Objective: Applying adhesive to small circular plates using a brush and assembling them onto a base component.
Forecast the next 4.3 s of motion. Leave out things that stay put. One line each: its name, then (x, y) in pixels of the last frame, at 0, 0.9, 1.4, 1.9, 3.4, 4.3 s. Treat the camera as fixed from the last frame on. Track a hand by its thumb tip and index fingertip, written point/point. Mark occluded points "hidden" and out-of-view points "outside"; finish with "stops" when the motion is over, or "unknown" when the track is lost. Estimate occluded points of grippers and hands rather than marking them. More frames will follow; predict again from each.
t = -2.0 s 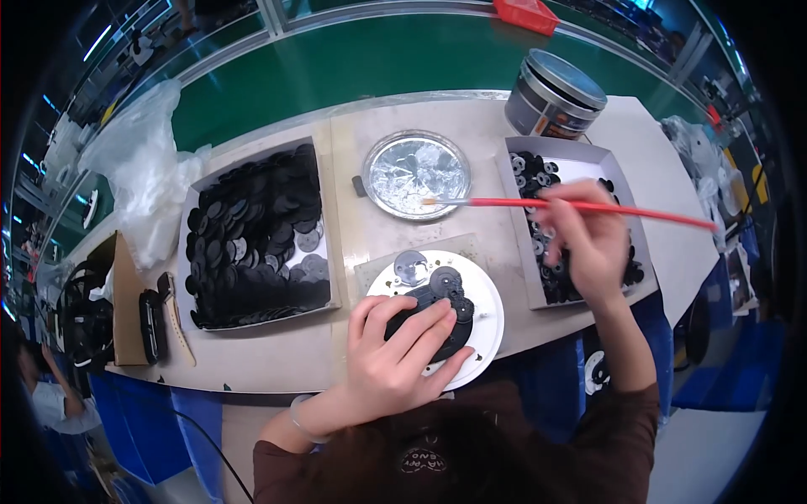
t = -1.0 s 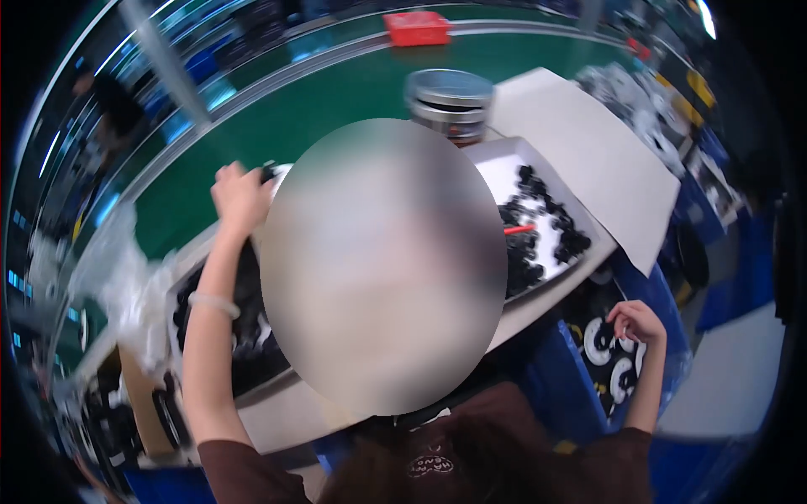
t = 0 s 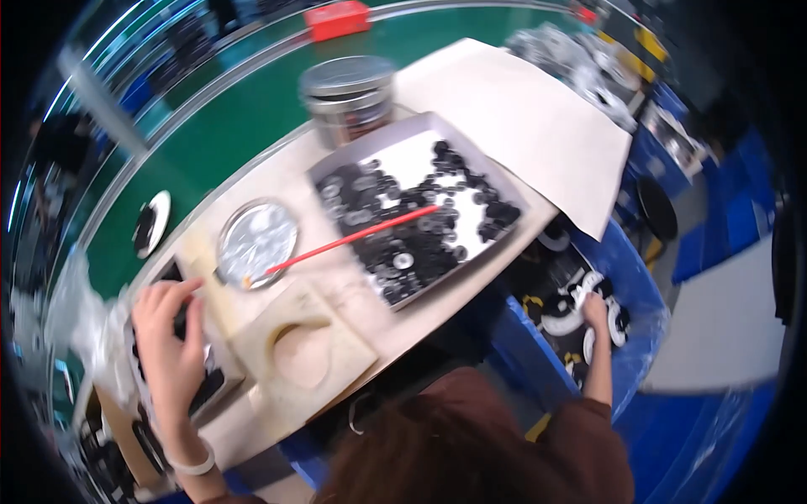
white round base with black mechanism: (585, 297) (298, 357) (304, 362) stops
left hand: (195, 301)/(197, 286) (342, 371)/(312, 359) (352, 370)/(322, 365) (356, 365)/(330, 362) (348, 375)/(305, 335) (341, 379)/(304, 343)
right hand: (585, 297)/(586, 302) (347, 284)/(317, 276) (343, 285)/(305, 282) (257, 287)/(242, 292) (303, 311)/(319, 315) (435, 151)/(446, 168)

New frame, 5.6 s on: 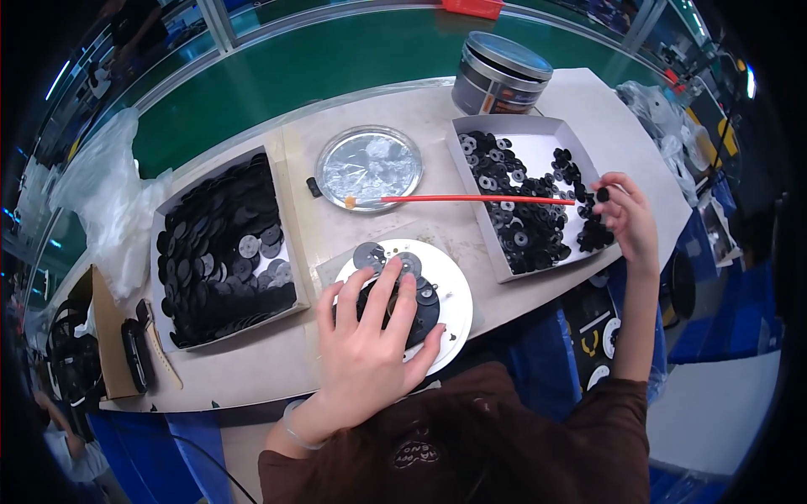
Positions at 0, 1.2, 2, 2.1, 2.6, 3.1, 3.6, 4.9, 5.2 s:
small black gear: (603, 194) (446, 271) (430, 291) (430, 291) (430, 291) (430, 291) (430, 291) hidden hidden
small black gear: hidden hidden hidden hidden hidden hidden (527, 246) (430, 278) (428, 280)
left hand: (422, 327)/(407, 283) (433, 329)/(410, 282) (435, 329)/(407, 295) (432, 329)/(414, 291) (430, 329)/(417, 295) (430, 330)/(418, 294) (433, 329)/(419, 295) (438, 332)/(427, 300) (440, 333)/(430, 301)
right hand: (608, 188)/(602, 179) (451, 260)/(441, 259) (450, 265)/(440, 250) (488, 234)/(482, 226) (527, 250)/(529, 236) (517, 259)/(522, 248) (537, 250)/(534, 240) (443, 277)/(454, 276) (442, 280)/(453, 278)

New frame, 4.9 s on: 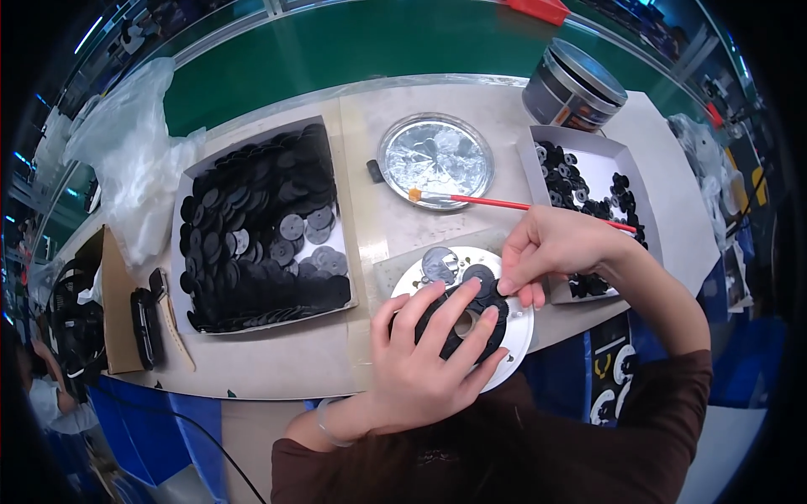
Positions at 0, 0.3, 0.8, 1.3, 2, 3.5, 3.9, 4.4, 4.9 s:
red-handled brush: (521, 207) (521, 207) (521, 207) (521, 207) (515, 206) (644, 281) (608, 339) (627, 301) (634, 311)
right hand: (506, 292)/(515, 292) (504, 295)/(514, 294) (491, 300)/(521, 303) (523, 324)/(511, 300) (607, 240)/(610, 209) (657, 269)/(644, 262) (593, 344)/(600, 334) (633, 297)/(627, 293) (639, 308)/(634, 302)

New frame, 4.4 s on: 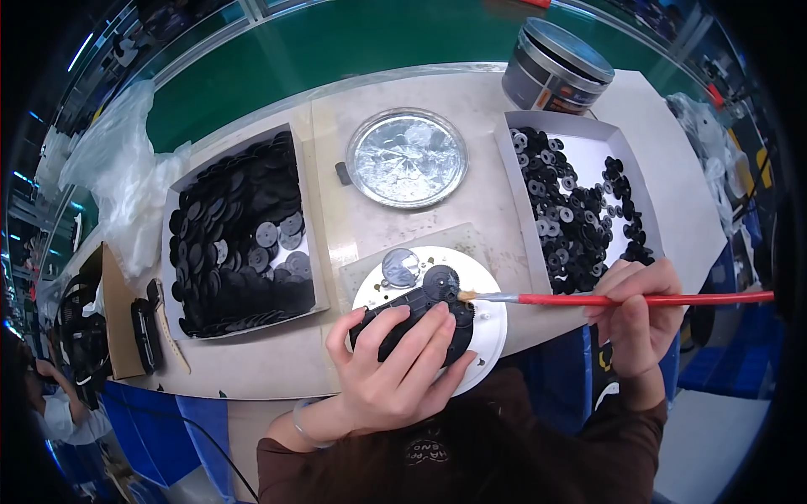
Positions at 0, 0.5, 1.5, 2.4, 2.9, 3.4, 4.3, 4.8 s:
red-handled brush: (612, 300) (619, 312) (503, 218) stops
white round base with black mechanism: (430, 320) (430, 320) (427, 330) (228, 69) (95, 176) stops
white tissue: (93, 304) (93, 304) (93, 304) (93, 304) (88, 307) hidden (508, 482) hidden
left hand: (456, 351)/(444, 324) (454, 352)/(446, 325) (454, 362)/(433, 336) (260, 60)/(255, 49) (81, 279)/(81, 278) unknown
right hand: (617, 296)/(610, 291) (623, 309)/(617, 302) (631, 213)/(620, 204) (696, 293)/(673, 299) (671, 279)/(641, 302) (527, 336)/(557, 230) (639, 385)/(609, 266) unknown

